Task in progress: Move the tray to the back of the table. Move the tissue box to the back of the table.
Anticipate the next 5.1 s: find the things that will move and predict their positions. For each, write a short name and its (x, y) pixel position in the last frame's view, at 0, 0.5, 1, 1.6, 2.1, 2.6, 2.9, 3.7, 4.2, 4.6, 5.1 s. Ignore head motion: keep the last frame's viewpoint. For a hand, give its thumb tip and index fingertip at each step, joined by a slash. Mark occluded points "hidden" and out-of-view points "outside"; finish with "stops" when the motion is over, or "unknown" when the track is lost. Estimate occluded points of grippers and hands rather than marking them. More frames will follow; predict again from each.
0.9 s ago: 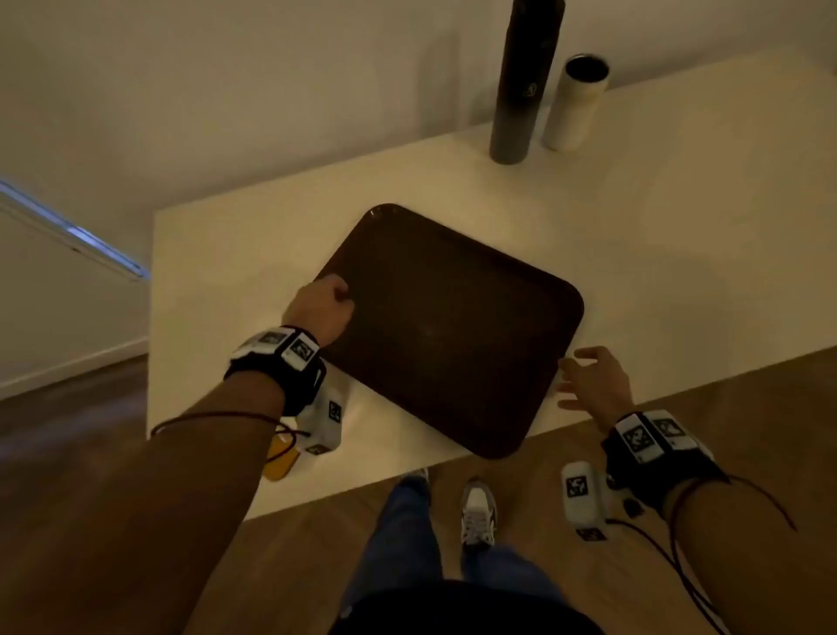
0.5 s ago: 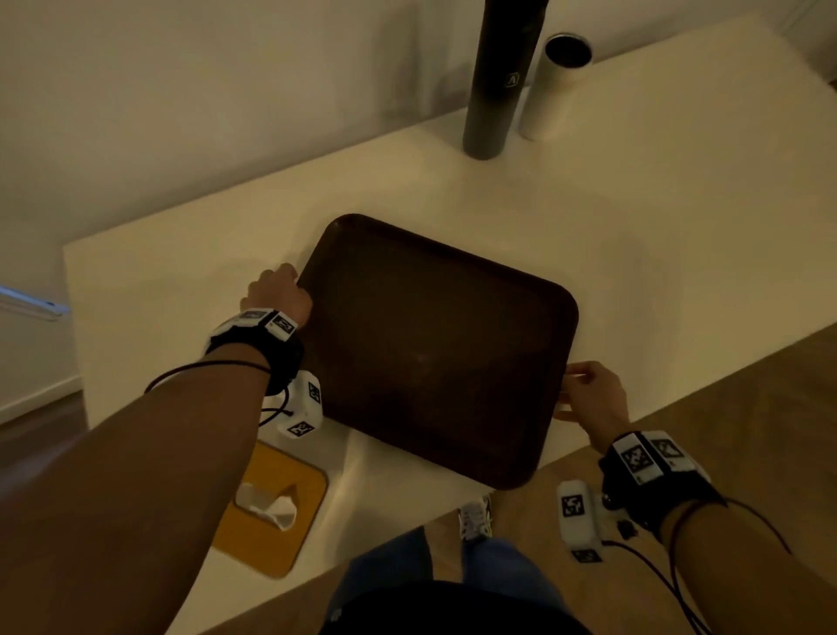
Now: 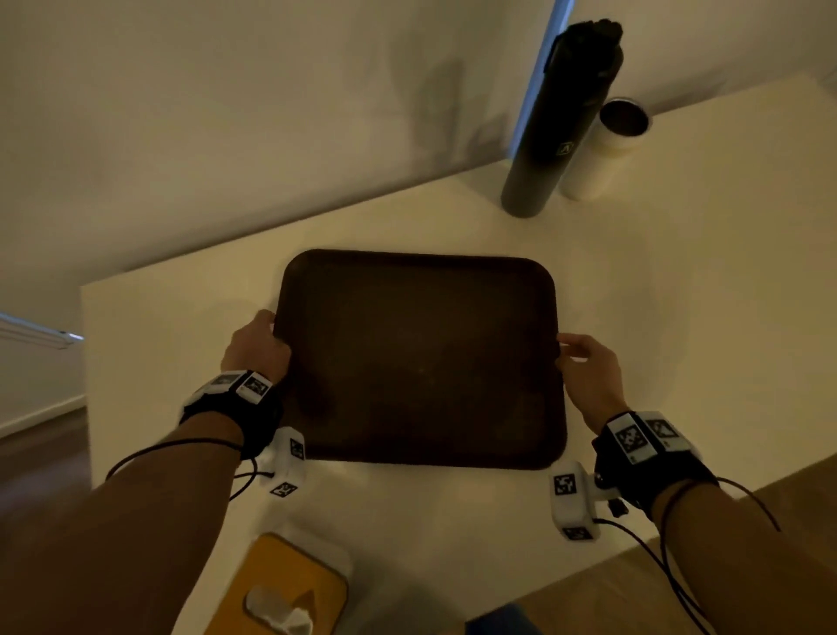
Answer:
dark brown tray: (420, 357) (402, 301) (396, 284) (392, 280) stops
tissue box with orange lid: (279, 605) (279, 605) (279, 605) (279, 605) (279, 605) (279, 605) (290, 562) (134, 367) (130, 302) (137, 298) (129, 294)
left hand: (275, 341)/(277, 324) (265, 326)/(256, 291) (258, 313)/(246, 279) (254, 309)/(242, 276) (216, 348)/(211, 334) (176, 594)/(192, 596) (223, 631)/(221, 608) (30, 384)/(62, 388) (38, 307)/(67, 315) (40, 300)/(65, 309) (83, 339)/(70, 326)
right hand: (560, 357)/(555, 338) (511, 254)/(519, 242) (503, 232)/(508, 224) (500, 229)/(504, 219) (470, 276)/(467, 258) (377, 530)/(370, 511) (336, 603)/(327, 568) (132, 360)/(137, 364) (122, 288)/(125, 297) (121, 284)/(139, 291) (132, 282)/(133, 276)

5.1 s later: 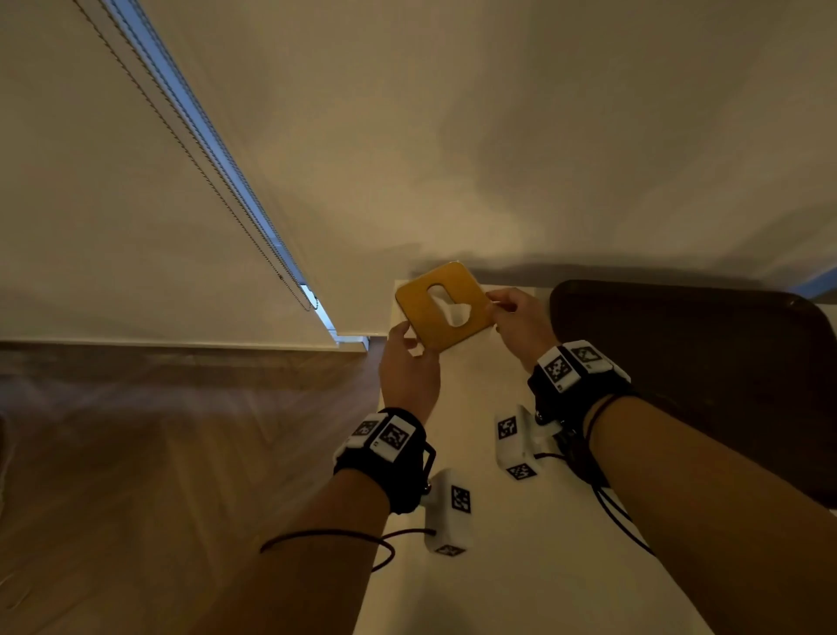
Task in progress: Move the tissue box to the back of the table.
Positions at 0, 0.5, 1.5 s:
left hand: (434, 343)/(414, 323) (406, 328)/(400, 296) (394, 322)/(395, 291)
right hand: (487, 306)/(479, 298) (475, 318)/(478, 298) (467, 315)/(471, 293)

